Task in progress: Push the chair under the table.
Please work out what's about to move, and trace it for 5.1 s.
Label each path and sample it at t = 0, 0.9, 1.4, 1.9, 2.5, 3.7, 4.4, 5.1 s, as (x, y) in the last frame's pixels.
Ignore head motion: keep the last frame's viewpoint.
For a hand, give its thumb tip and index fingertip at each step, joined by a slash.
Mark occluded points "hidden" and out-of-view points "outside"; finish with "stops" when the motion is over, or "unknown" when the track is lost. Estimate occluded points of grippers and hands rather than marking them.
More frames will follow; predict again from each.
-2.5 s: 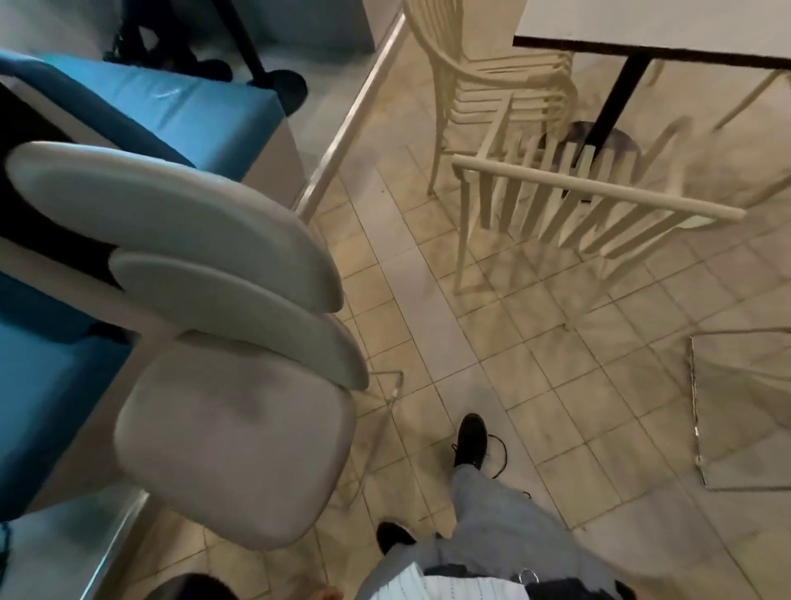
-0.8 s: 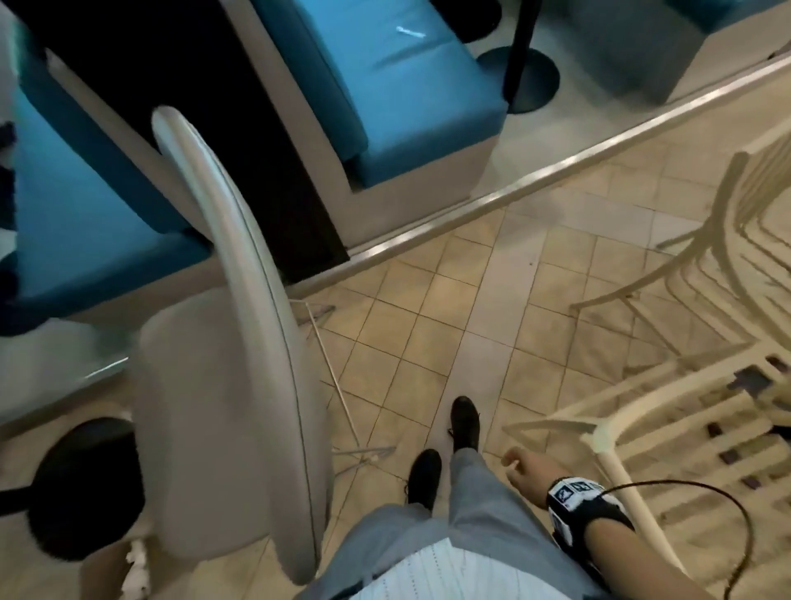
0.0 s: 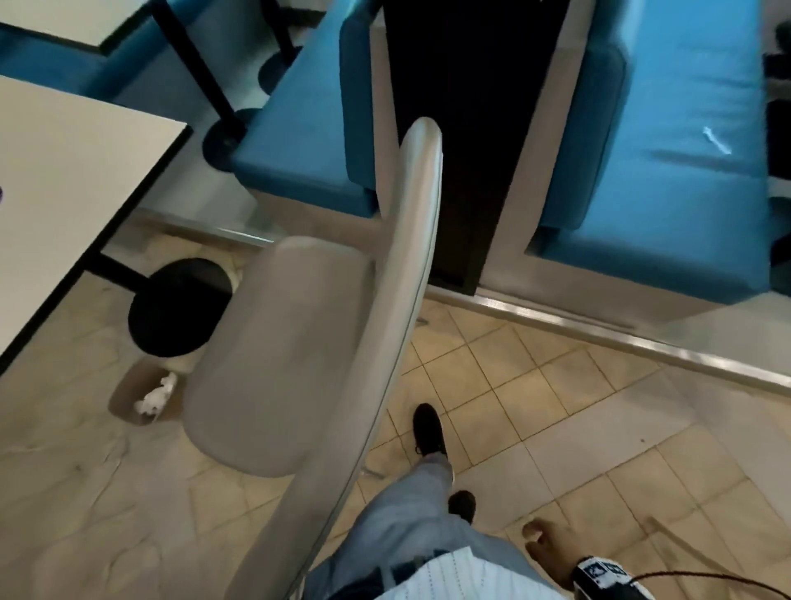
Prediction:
gray padded chair: (334, 359) (334, 359) (339, 341) (323, 337) (257, 302) (242, 315) (208, 280) (159, 252)

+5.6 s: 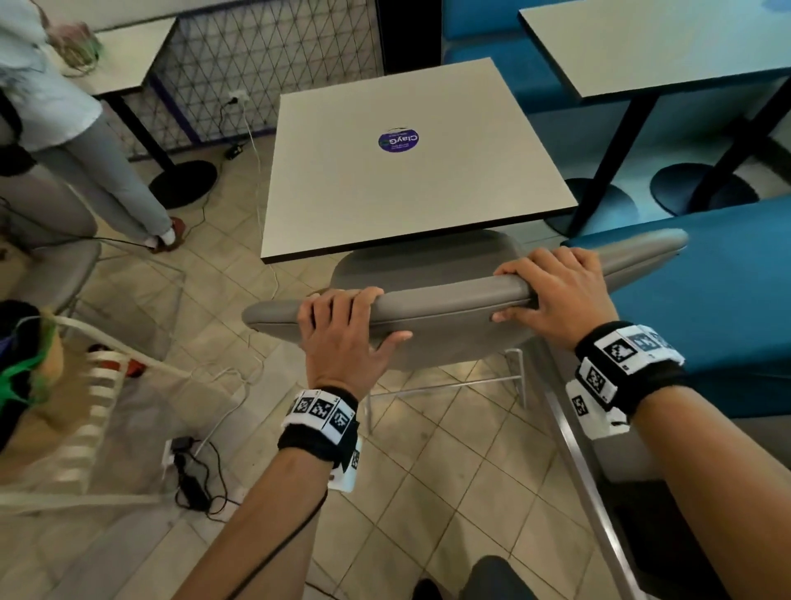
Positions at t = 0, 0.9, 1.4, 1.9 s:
gray padded chair: (439, 309) (453, 283) (457, 252) (465, 253)
left hand: (410, 330)/(371, 295) (441, 299)/(405, 264) (432, 251)/(395, 223) (418, 298)/(402, 254)
right hand: (494, 316)/(502, 275) (520, 277)/(521, 236) (503, 232)/(507, 199) (519, 252)/(526, 200)

